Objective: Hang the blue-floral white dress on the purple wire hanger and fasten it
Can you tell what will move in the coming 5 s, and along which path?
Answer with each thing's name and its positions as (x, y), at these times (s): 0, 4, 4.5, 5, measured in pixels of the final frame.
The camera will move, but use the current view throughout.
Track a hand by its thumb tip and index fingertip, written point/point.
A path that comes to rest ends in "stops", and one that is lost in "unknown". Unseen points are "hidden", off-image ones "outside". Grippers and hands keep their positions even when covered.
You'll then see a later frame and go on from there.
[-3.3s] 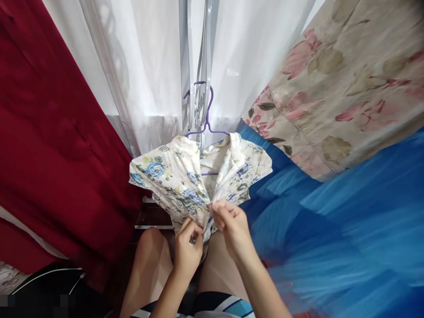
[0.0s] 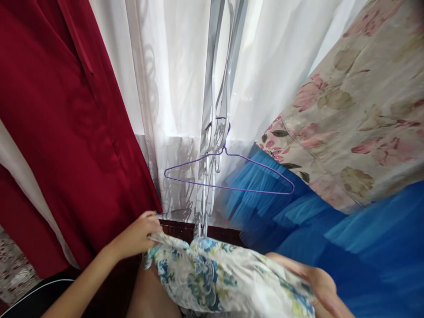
blue-floral white dress: (222, 278) hidden hidden (192, 214)
purple wire hanger: (226, 159) hidden hidden (206, 156)

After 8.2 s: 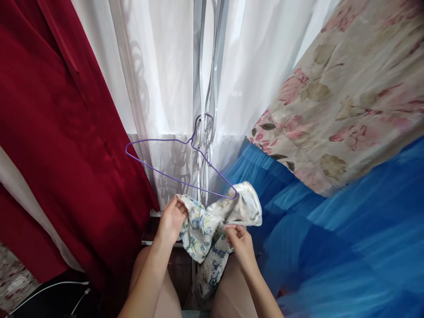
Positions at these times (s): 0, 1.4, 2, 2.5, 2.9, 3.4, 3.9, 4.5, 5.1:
blue-floral white dress: (212, 230) (225, 210) (234, 205) (224, 217) (217, 216) (197, 207) (202, 217) (183, 233) (109, 267)
purple wire hanger: (189, 154) (196, 153) (197, 150) (195, 154) (196, 154) (196, 149) (198, 149) (161, 156) (190, 169)
left hand: (179, 197)/(181, 199) (172, 209)/(172, 204) (86, 316)/outside (207, 216)/(207, 205) (161, 210)/(160, 206) (149, 146)/(157, 145) (170, 155)/(173, 154) (159, 149)/(164, 151) (208, 173)/(226, 184)
right hand: (225, 225)/(228, 231) (229, 167)/(217, 159) (229, 169)/(217, 168) (223, 169)/(216, 168) (229, 168)/(217, 160) (223, 171)/(210, 165) unknown

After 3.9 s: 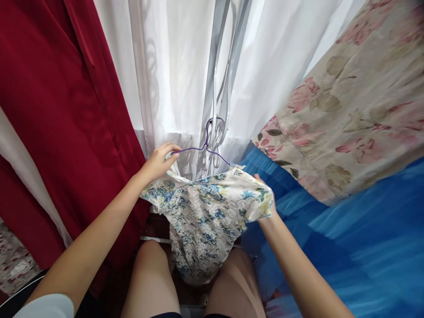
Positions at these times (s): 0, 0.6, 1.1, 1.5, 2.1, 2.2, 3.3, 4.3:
blue-floral white dress: (207, 216) (193, 231) (122, 257) (202, 217) (210, 217) (209, 215) (198, 215) (222, 205)
purple wire hanger: (205, 150) (169, 154) (199, 171) (241, 146) (226, 154) stops
left hand: (179, 155)/(182, 153) (170, 147)/(173, 149) (220, 175)/(236, 187) (169, 186)/(191, 186) (173, 206)/(171, 199) (174, 212)/(173, 205) (166, 221)/(165, 213) (207, 241)/(209, 229)

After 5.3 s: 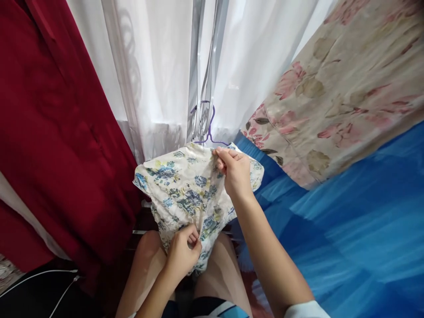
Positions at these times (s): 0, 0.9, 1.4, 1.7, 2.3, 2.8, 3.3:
blue-floral white dress: (195, 194) (196, 188) (208, 200) (220, 194) (224, 200) (195, 262) (210, 255)
left hand: (197, 242)/(198, 244) (166, 140)/(169, 143) (160, 189)/(162, 192) (198, 212)/(201, 208) (202, 213)/(207, 217) (187, 225)/(196, 223) (165, 251)/(162, 250)
right hand: (217, 149)/(213, 157) (203, 173)/(206, 182) (219, 205)/(221, 216) (224, 207)/(227, 218) (219, 212)/(218, 215) (206, 244)/(179, 250) (265, 278)/(235, 267)

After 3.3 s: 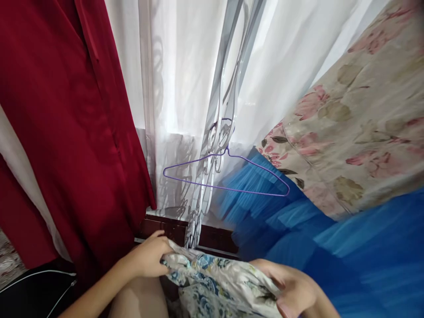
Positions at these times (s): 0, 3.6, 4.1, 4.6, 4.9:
blue-floral white dress: (222, 284) hidden hidden (181, 219) (184, 216)
purple wire hanger: (227, 160) hidden hidden (210, 157) (210, 157)

